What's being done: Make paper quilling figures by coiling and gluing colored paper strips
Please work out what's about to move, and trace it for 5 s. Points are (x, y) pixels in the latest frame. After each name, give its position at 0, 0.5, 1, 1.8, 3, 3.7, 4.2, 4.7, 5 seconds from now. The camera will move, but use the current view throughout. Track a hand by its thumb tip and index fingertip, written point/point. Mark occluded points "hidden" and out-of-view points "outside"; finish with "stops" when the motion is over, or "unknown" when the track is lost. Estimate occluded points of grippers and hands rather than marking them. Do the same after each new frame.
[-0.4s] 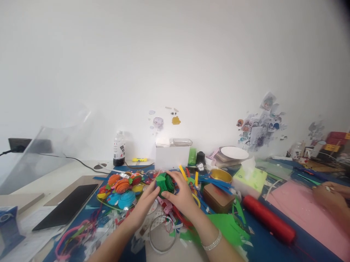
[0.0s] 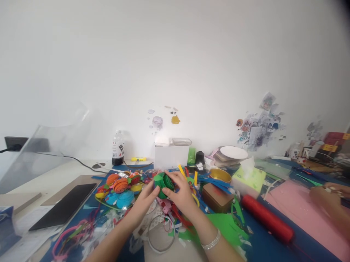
red, yellow and blue quilled paper figure: (102, 192) (102, 192) (102, 192) (102, 192) (102, 190) (98, 190) (87, 185) (101, 173) (127, 171)
left hand: (160, 184)/(163, 174) (161, 185)/(164, 175) (162, 184)/(164, 175) (163, 186)/(166, 179) (103, 195)/(108, 189) (101, 193)/(103, 186) (97, 183)/(91, 183) (105, 168)/(109, 170) (130, 170)/(134, 164)
right hand: (163, 189)/(164, 172) (165, 188)/(164, 172) (166, 187)/(166, 172) (166, 189)/(164, 174) (173, 184)/(174, 176) stops

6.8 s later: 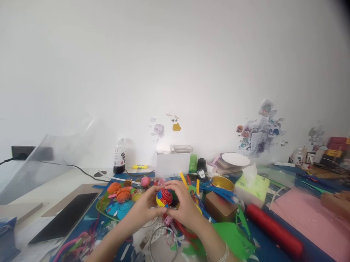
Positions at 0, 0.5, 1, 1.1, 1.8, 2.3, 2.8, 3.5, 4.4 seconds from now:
green and navy quilled paper figure: (172, 194) (172, 194) (172, 194) (172, 194) (172, 194) (172, 194) (171, 195) (162, 187) (164, 189)
red, yellow and blue quilled paper figure: (165, 198) (165, 194) (194, 181) (215, 181) (283, 188) (341, 194) stops
left hand: (167, 208)/(167, 189) (164, 197)/(167, 183) (163, 194)/(165, 185) (164, 193)/(165, 187) (165, 198)/(166, 196) (154, 191)/(155, 192) (151, 192)/(153, 193) (159, 188)/(163, 183) (163, 194)/(163, 179)
right hand: (168, 208)/(164, 190) (167, 204)/(165, 186) (193, 190)/(192, 175) (213, 187)/(212, 173) unknown

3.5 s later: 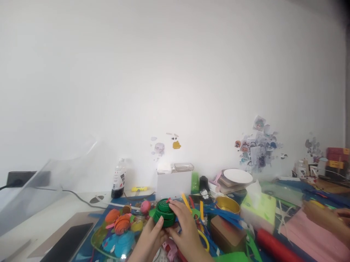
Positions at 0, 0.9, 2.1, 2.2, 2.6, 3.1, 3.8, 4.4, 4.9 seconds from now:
green and navy quilled paper figure: (165, 213) (168, 215) (169, 219) (170, 220) (170, 221) (168, 225) stops
left hand: (162, 215)/(165, 208) (167, 221)/(166, 203) (167, 226)/(168, 214) (169, 227)/(169, 215) (165, 220)/(164, 204) (167, 221)/(163, 209) (165, 223)/(165, 208) stops
right hand: (172, 226)/(168, 207) (171, 229)/(175, 201) (171, 231)/(171, 202) (169, 232)/(171, 202) (168, 234)/(167, 204) (169, 235)/(167, 206) (167, 233)/(167, 205) (173, 228)/(167, 206) (166, 234)/(167, 207)

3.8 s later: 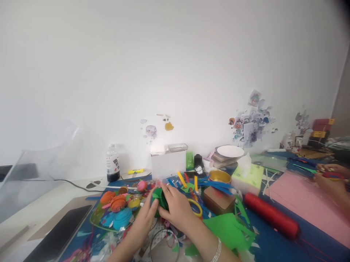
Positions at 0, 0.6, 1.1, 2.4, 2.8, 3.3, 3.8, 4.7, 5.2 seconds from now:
left hand: (157, 199)/(158, 185) (157, 199)/(159, 187) (156, 200)/(159, 186) (158, 201)/(161, 201) (159, 201)/(162, 202) (158, 201)/(161, 202) (157, 202)/(161, 202) (156, 203)/(158, 202) (158, 200)/(160, 199)
right hand: (160, 206)/(159, 183) (167, 202)/(160, 183) (160, 207)/(159, 184) (163, 203)/(161, 186) (164, 203)/(161, 187) (163, 204)/(161, 186) (162, 204)/(160, 187) (162, 204)/(159, 190) (164, 201)/(161, 186)

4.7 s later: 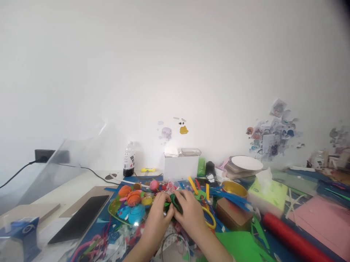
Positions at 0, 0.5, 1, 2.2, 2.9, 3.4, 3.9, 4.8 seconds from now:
green and navy quilled paper figure: (173, 204) (176, 202) (172, 198) (145, 188) (150, 191) (171, 200) (173, 200) (174, 204)
left hand: (170, 204)/(172, 203) (173, 201)/(174, 200) (165, 192)/(168, 186) (138, 183)/(141, 181) (144, 185)/(150, 182) (164, 192)/(169, 185) (173, 199)/(175, 187) (174, 197)/(177, 189)
right hand: (176, 205)/(173, 191) (178, 203)/(175, 187) (178, 203)/(178, 183) (187, 203)/(187, 199) (193, 185)/(189, 185) (170, 212)/(172, 185) (176, 207)/(175, 185) (180, 202)/(174, 190)

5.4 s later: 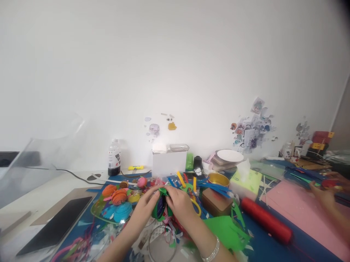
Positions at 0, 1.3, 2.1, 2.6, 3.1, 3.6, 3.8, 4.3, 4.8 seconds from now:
left hand: (160, 191)/(164, 187) (163, 193)/(164, 192) (157, 189)/(158, 191) (154, 185)/(157, 182) (160, 190)/(163, 188) (155, 188)/(157, 187) (151, 186)/(157, 186) stops

